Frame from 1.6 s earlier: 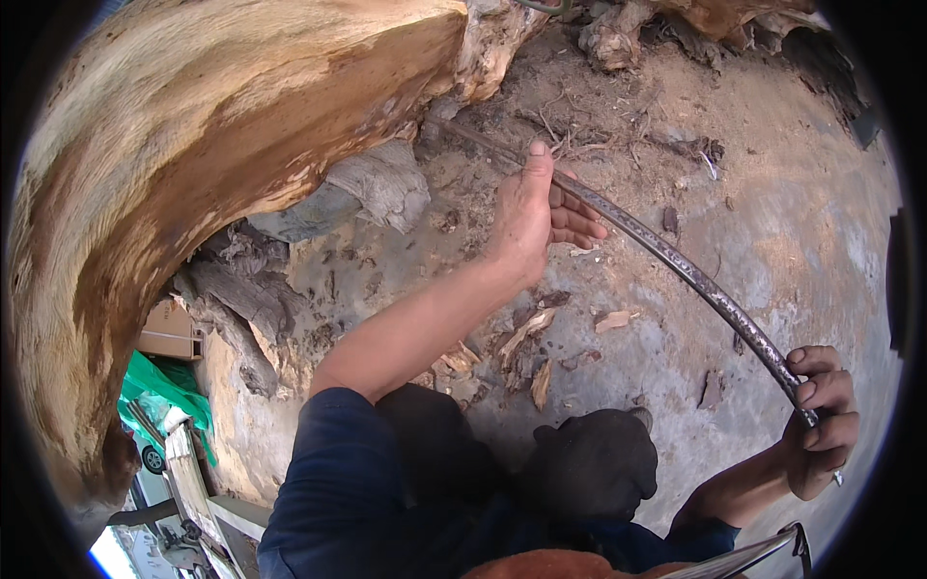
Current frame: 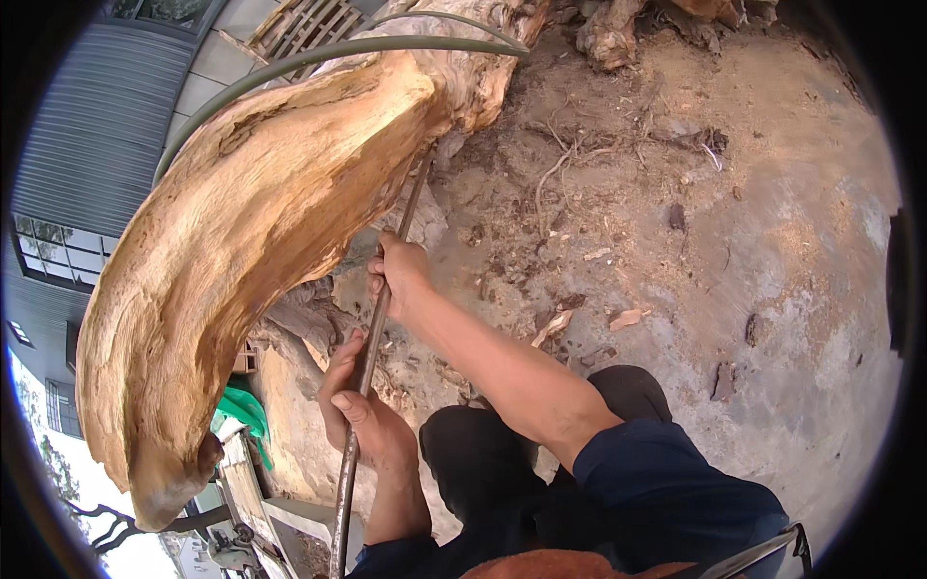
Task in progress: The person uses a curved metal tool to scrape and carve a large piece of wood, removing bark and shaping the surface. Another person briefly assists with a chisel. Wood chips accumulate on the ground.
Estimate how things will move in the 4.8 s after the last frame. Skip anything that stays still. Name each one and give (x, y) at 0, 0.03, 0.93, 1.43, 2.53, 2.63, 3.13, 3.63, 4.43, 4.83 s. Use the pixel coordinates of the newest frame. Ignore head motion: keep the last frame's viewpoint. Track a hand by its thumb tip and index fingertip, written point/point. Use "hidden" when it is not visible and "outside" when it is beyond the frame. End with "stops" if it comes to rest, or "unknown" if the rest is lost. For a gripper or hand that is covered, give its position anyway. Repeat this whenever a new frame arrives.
long steel chisel bar: (372, 345) (376, 341) (371, 291) (370, 289) (401, 299) (404, 301) (408, 334) (430, 339) (598, 187) (654, 276)
left hand: (340, 400)/(349, 362) (342, 408)/(351, 365) (327, 442)/(324, 405) (322, 429)/(319, 408) (380, 436)/(376, 429) (386, 438)/(382, 431) (413, 460)/(414, 454) (378, 398)/(377, 369) (594, 327)/(605, 296) (608, 262)/(589, 237)
right hand: (382, 227)/(376, 247) (384, 229)/(378, 250) (361, 255)/(356, 277) (361, 270)/(356, 290) (390, 275)/(384, 292) (394, 280)/(390, 297) (397, 301)/(400, 311) (468, 280)/(465, 284) (557, 202)/(566, 226) (850, 287)/(801, 318)

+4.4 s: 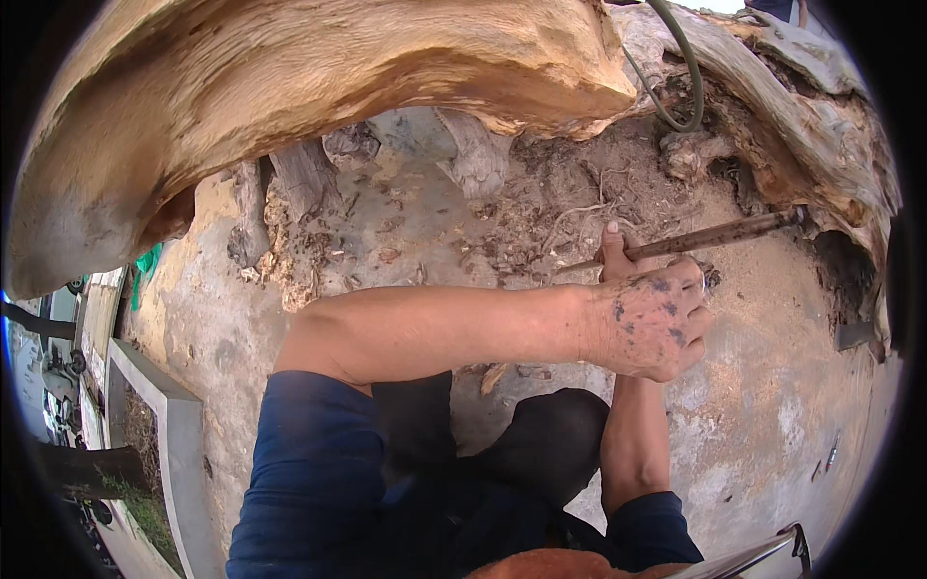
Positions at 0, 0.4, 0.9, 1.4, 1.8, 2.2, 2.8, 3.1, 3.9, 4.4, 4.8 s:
long steel chisel bar: (681, 243) (685, 319) (669, 265) (644, 242) (627, 256) (592, 280) (628, 334) (595, 331) (536, 319) (522, 297) (515, 297)
left hand: (635, 329)/(663, 309) (639, 296)/(640, 270) (646, 215)/(633, 207) (582, 158)/(569, 155) (573, 168)/(565, 157) (564, 182)/(566, 175) (608, 280)/(614, 276) (569, 278)/(577, 272) (544, 314)/(559, 308) (536, 287)/(542, 286) (527, 285)/(534, 283)
right hand: (630, 233)/(618, 253) (807, 369)/(774, 378) (839, 448)/(816, 454) (818, 393)/(802, 377) (796, 486)/(766, 495) (715, 507)/(686, 512) (731, 529)/(713, 531) (724, 494)/(707, 495) (591, 427)/(591, 432) (554, 415)/(555, 436) (548, 412)/(551, 430)

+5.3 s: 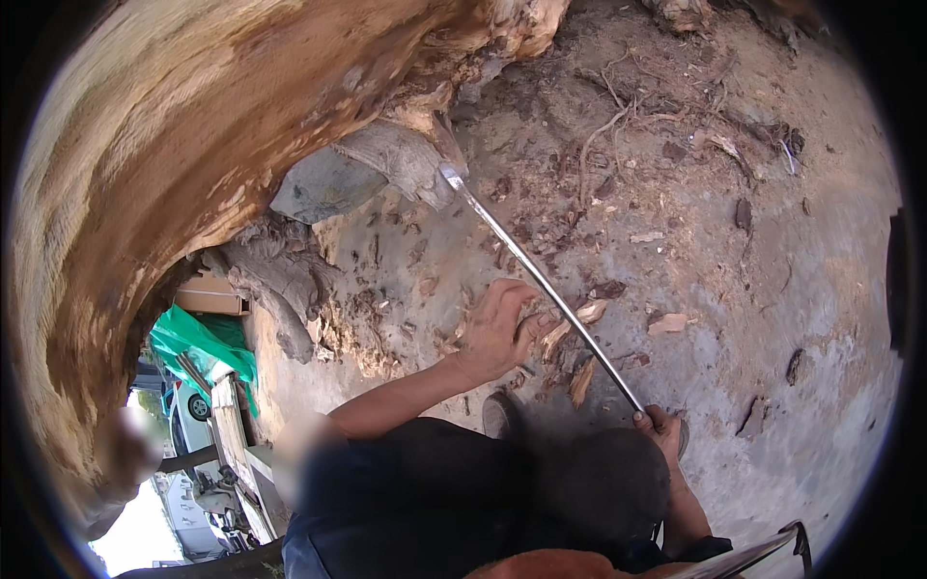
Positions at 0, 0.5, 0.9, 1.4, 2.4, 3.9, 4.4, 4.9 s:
long steel chisel bar: (547, 289) (538, 298) (559, 295) (542, 295) (562, 294) (582, 265) (564, 296) (546, 300)
left hand: (539, 303)/(540, 284) (519, 228)/(528, 247) (534, 224)/(544, 243) (516, 224)/(522, 240) (543, 242)/(545, 255) (559, 212)/(570, 226) (515, 236)/(546, 256) (515, 238)/(533, 264)
right hand: (634, 413)/(639, 427) (618, 428)/(622, 444) (652, 417)/(660, 432) (626, 416)/(627, 432) (650, 416)/(652, 433) (666, 413)/(669, 428) (658, 421)/(662, 427) (627, 420)/(629, 440)

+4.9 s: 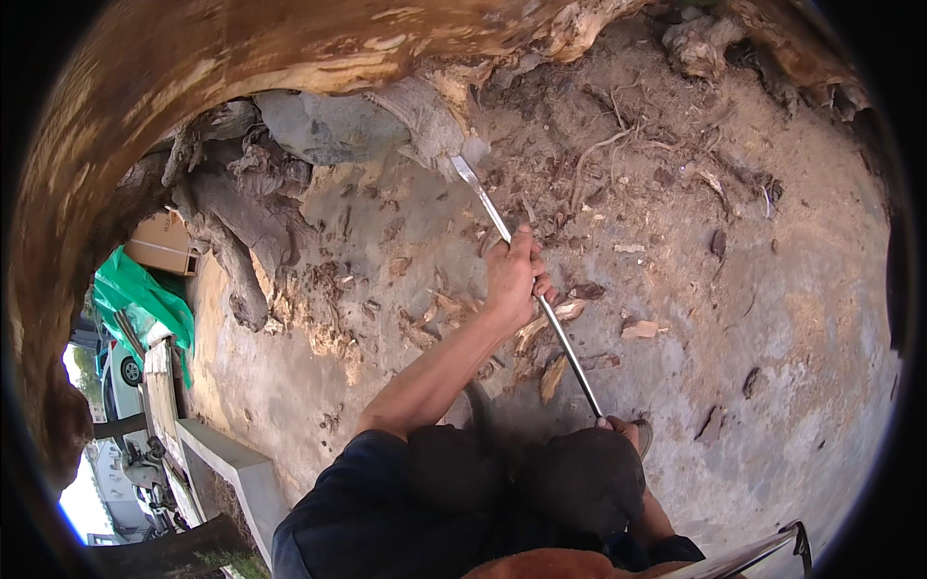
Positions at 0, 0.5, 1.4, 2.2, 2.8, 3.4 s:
long steel chisel bar: (537, 292) (532, 288) (558, 277) (549, 272) (533, 273) (550, 286)
left hand: (523, 225)/(535, 254) (518, 240)/(528, 260) (530, 211)/(544, 234) (535, 218)/(539, 232) (525, 229)/(530, 247) (534, 229)/(539, 246)
right hand: (598, 418)/(597, 438) (620, 414)/(622, 433) (635, 404)/(637, 415) (628, 384)/(634, 389) (620, 391)/(627, 404) (631, 422)/(631, 426)

